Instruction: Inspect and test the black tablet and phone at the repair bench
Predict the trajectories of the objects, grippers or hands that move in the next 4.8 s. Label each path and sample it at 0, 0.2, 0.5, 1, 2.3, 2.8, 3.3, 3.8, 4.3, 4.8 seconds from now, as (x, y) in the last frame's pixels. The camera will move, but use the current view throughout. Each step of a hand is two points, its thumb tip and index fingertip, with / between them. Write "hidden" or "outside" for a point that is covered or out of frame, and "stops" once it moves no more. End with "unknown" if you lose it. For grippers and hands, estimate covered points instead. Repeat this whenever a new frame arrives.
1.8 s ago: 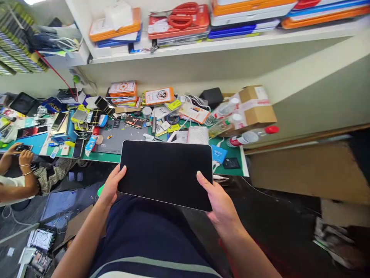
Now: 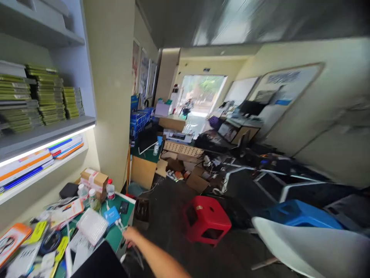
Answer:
black tablet: hidden outside outside (113, 275) outside outside outside outside outside outside
white charging cable: (127, 241) (134, 241) (134, 241) (134, 241) (134, 241) (134, 243) (141, 254) stops
right hand: (117, 218)/(118, 218) (132, 221)/(130, 224) (130, 231)/(128, 229) (128, 227)/(126, 227) (128, 225)/(126, 226) (135, 255)/(128, 253) unknown

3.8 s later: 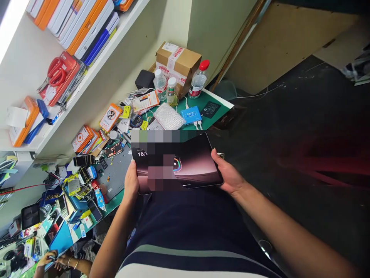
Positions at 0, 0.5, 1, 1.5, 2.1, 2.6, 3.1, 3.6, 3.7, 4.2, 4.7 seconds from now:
black tablet: (176, 164) (178, 164) (176, 162) (176, 168) (180, 167) (177, 172) (178, 170) (174, 171) (174, 169) (177, 170) (177, 171)
left hand: (134, 161)/(136, 159) (170, 190)/(172, 177) (134, 155)/(150, 154) (138, 165)/(152, 164) (141, 168)/(157, 165) (140, 168)/(158, 164) (142, 164)/(157, 159) (140, 167)/(154, 161) stops
right hand: (210, 148)/(188, 155) (212, 152)/(195, 153) (214, 150)/(195, 153) (226, 150)/(211, 156) (157, 170)/(149, 157) (176, 179)/(168, 172) (195, 201)/(185, 195) (211, 166)/(208, 155) (214, 162)/(211, 150) (205, 153)/(202, 142) (220, 168)/(216, 159)

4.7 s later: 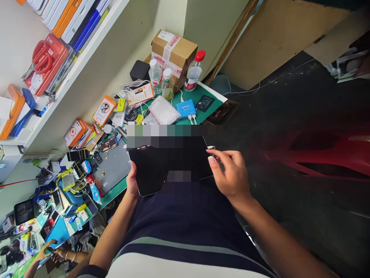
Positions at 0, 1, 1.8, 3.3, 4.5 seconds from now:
black tablet: (169, 163) (173, 162) (166, 160) (154, 170) (159, 168)
white charging cable: (210, 147) (210, 147) (210, 147) (193, 119) (191, 124)
left hand: (133, 162)/(146, 157) (135, 161)/(148, 158) (130, 155)/(144, 150) (126, 174)/(135, 165) (121, 179)/(135, 169)
right hand: (210, 159)/(207, 150) (143, 165)/(140, 150) (186, 185)/(176, 177) (192, 119)/(198, 108) (177, 145)/(173, 136)

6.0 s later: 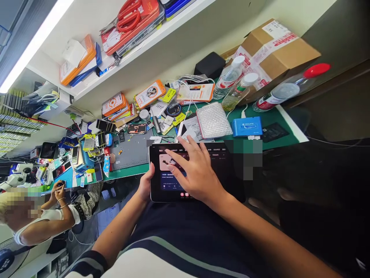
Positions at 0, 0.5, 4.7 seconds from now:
black tablet: (194, 171) (194, 172) (167, 174)
left hand: (154, 161)/(170, 158) (153, 160)/(172, 160) (135, 170)/(149, 169)
right hand: (173, 165)/(169, 151) (178, 162)/(174, 150) (196, 146)/(196, 150)

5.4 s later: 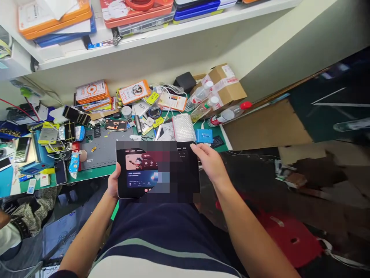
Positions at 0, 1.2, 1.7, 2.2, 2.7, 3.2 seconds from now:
black tablet: (158, 171) (163, 172) (179, 178) (192, 185) (184, 187) (167, 201)
left hand: (120, 162)/(136, 160) (124, 169)/(139, 166) (138, 176)/(152, 171) (150, 183)/(159, 173) (139, 182)/(150, 173) (126, 197)/(136, 190)
right hand: (192, 145)/(196, 155) (199, 166)/(197, 155) (228, 171)/(228, 158) (218, 201)/(222, 175) (223, 177)/(209, 176) (210, 188)/(199, 185)

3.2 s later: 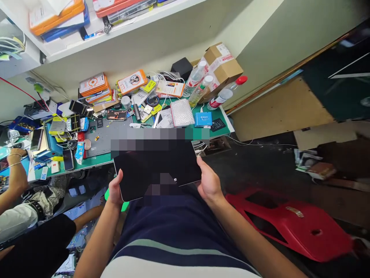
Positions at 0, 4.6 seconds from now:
black tablet: (157, 170) (175, 167)
white charging cable: (199, 154) (208, 187)
left hand: (120, 169)/(130, 164) (136, 176)/(146, 166)
right hand: (196, 155)/(188, 156) (204, 183)/(202, 188)

